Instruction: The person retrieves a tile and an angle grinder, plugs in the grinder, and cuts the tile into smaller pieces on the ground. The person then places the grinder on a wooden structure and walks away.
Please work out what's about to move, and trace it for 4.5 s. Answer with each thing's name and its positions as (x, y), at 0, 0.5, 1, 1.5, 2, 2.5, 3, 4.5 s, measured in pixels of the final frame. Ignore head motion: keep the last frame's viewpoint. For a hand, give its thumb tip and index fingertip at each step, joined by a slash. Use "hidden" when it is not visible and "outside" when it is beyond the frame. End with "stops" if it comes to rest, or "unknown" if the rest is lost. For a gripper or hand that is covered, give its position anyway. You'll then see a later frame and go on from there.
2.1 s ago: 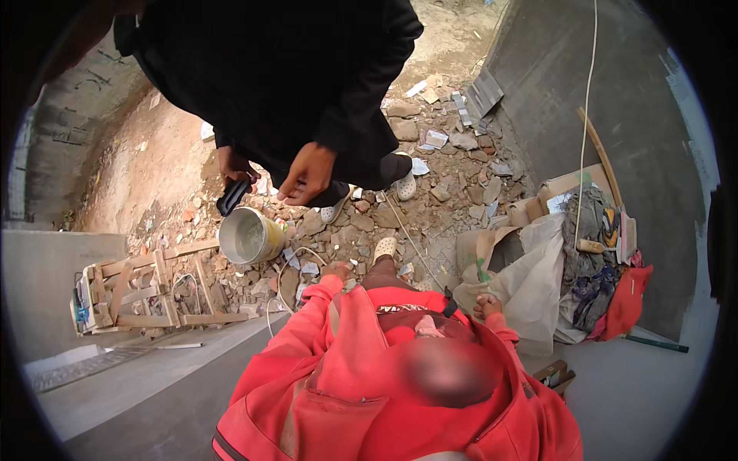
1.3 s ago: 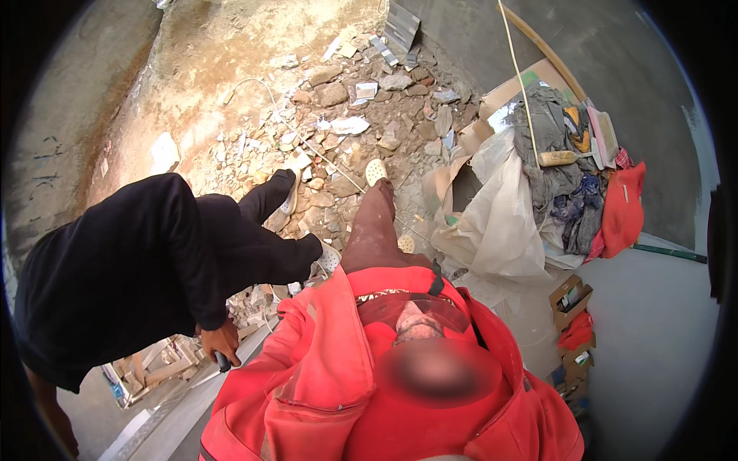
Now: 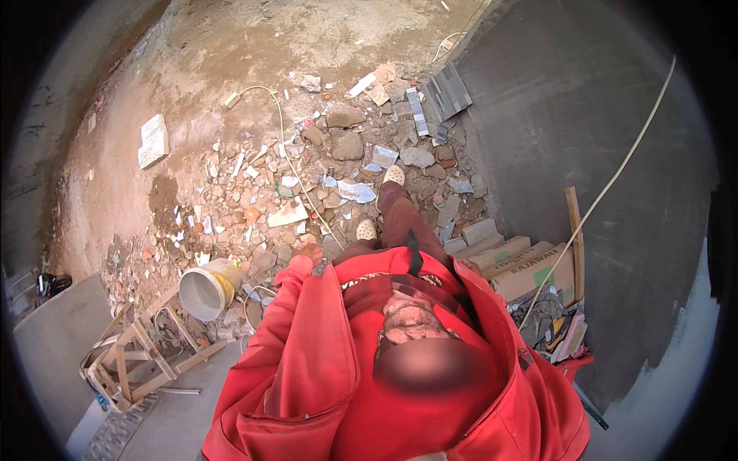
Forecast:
left hand: (312, 241)/(314, 242) (315, 178)/(319, 181) (303, 89)/(305, 92) (359, 40)/(359, 45) (436, 208)/(434, 207) (438, 306)/(435, 300) (434, 327)/(431, 322) (84, 390)/(87, 394)
right hand: (454, 261)/(449, 262) (484, 126)/(483, 127) (471, 153)/(470, 160) (431, 217)/(425, 227) (368, 334)/(361, 330) (302, 339)/(299, 331) (301, 250)/(298, 240) (117, 236)/(120, 236)

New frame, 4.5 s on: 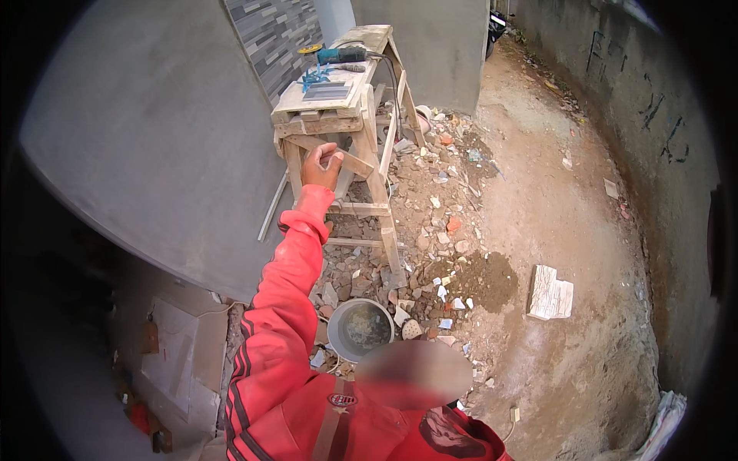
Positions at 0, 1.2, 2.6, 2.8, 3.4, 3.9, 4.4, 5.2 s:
teal angle grinder with yellow disc: (340, 55) (330, 47) (494, 44) (529, 76) (509, 377) outside outside (576, 373)
gray striped tile: (326, 91) (331, 84) (365, 422) (386, 423) outside outside outside (585, 401)
left hand: (340, 149)/(331, 139) (356, 54)/(327, 49) outside/(344, 446) outside/(376, 449) outside outside outside (620, 355)/(612, 346)
right hand: (480, 415)/(477, 415) (351, 36)/(350, 26) (528, 125)/(490, 91) (581, 218)/(534, 171) (554, 435)/(531, 432) outside outside (644, 321)/(641, 319)

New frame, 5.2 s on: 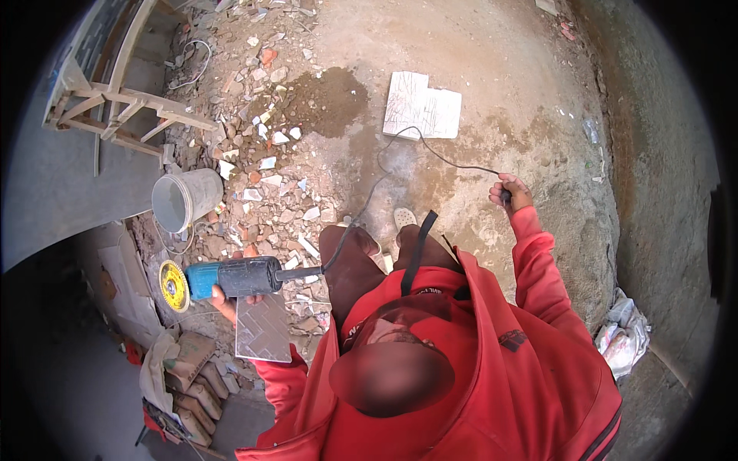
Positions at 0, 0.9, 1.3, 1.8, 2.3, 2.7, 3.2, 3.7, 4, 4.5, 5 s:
teal angle grinder with yellow disc: (221, 279) (378, 39) (435, 138) (431, 151) (421, 136) stops
gray striped tile: (263, 328) (331, 64) (406, 143) (408, 151) (398, 135) stops
white extension socket block: hidden (420, 269) (420, 269) (406, 250) (421, 241) (421, 247) (418, 241) stops
left hand: (209, 289)/(236, 253) (376, 27)/(391, 48) (439, 133)/(437, 142) (433, 150)/(432, 154) (425, 133)/(424, 140) stops
right hand: (506, 182)/(499, 175) (469, 371)/(469, 355) (388, 305)/(369, 310) (401, 259)/(406, 256) (414, 240)/(420, 244) (423, 255)/(425, 258) (413, 242)/(414, 242) (416, 239)/(415, 243) stops

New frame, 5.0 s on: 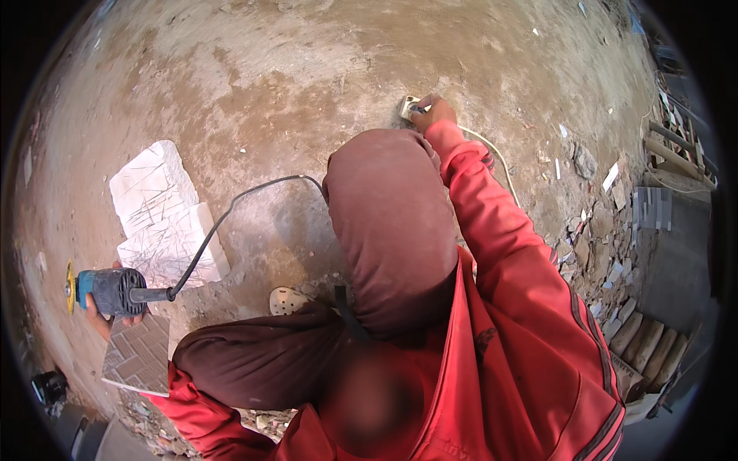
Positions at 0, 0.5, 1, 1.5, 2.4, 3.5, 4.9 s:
teal angle grinder with yellow disc: (104, 290) (103, 288) (106, 284) (105, 285) (103, 291) (91, 373) hidden
gray striped tile: (137, 355) (136, 350) (136, 347) (135, 348) (137, 353) (145, 374) (117, 275)
white extension socket block: (416, 112) (411, 107) (408, 108) (408, 108) (395, 106) hidden hidden
left hand: (83, 289)/(118, 261) (87, 288)/(118, 260) (88, 284)/(120, 259) (84, 287)/(115, 259) (86, 294)/(118, 267) (92, 374)/(98, 359) (103, 288)/(112, 277)
right hand: (413, 112)/(419, 109) (419, 106)/(425, 100) (416, 109)/(419, 102) (416, 109)/(417, 104) (404, 111)/(402, 101) (124, 326)/(114, 265) unknown

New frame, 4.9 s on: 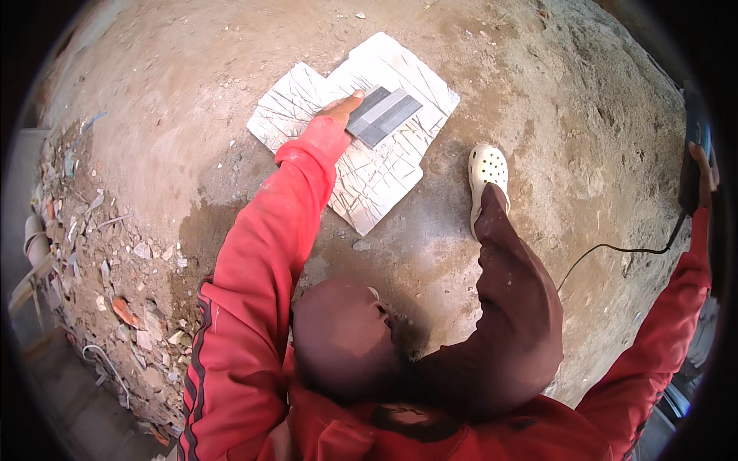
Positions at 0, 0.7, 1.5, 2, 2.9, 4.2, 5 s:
teal angle grinder with yellow disc: (695, 144) (516, 47) (507, 64) (509, 75) (518, 49) (533, 58) (508, 44)
gray striped tile: (383, 116) (413, 43) (417, 51) (420, 49) (472, 32) outside (403, 75)
left hand: (356, 90)/(359, 99) (388, 40)/(389, 45) (413, 66)/(402, 41) (428, 62)/(404, 43) (516, 78)/(498, 64) outside (515, 61)/(486, 48)
right hand: (676, 132)/(676, 125) (518, 52)/(510, 52) (509, 68)/(499, 70) (511, 82)/(502, 78) (521, 49)/(508, 51) (537, 65)/(523, 63) (511, 41)/(494, 45)

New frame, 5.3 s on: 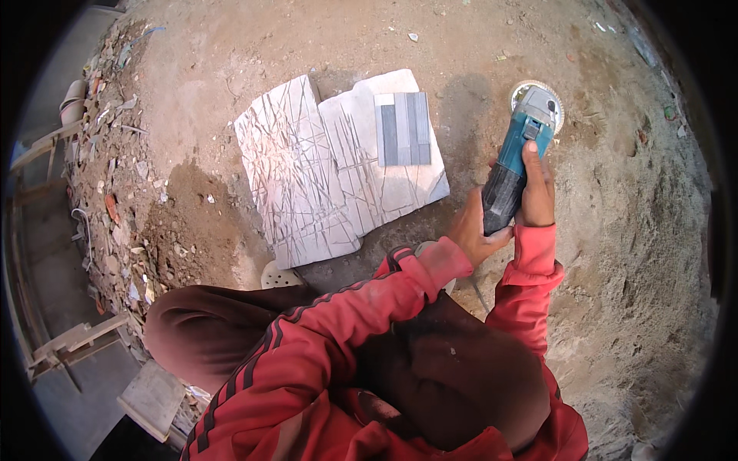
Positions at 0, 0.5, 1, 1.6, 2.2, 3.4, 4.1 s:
teal angle grinder with yellow disc: (520, 156) (513, 177) (518, 183) (533, 172) (517, 153) (461, 96) (453, 92)
gray striped tile: (404, 129) (404, 129) (404, 129) (414, 128) (414, 117) (388, 119) (386, 123)
left hand: (509, 231)/(490, 187) (492, 248)/(468, 200) (498, 258)/(474, 210) (432, 187)/(439, 125) (430, 160)/(420, 90) (446, 158)/(438, 90) (440, 157)/(434, 88)
right hand: (538, 145)/(511, 148) (534, 174)/(509, 171) (545, 179)/(512, 178) (516, 188)/(515, 177) (503, 174)/(509, 155) (459, 130)/(469, 113) (452, 126)/(461, 104)

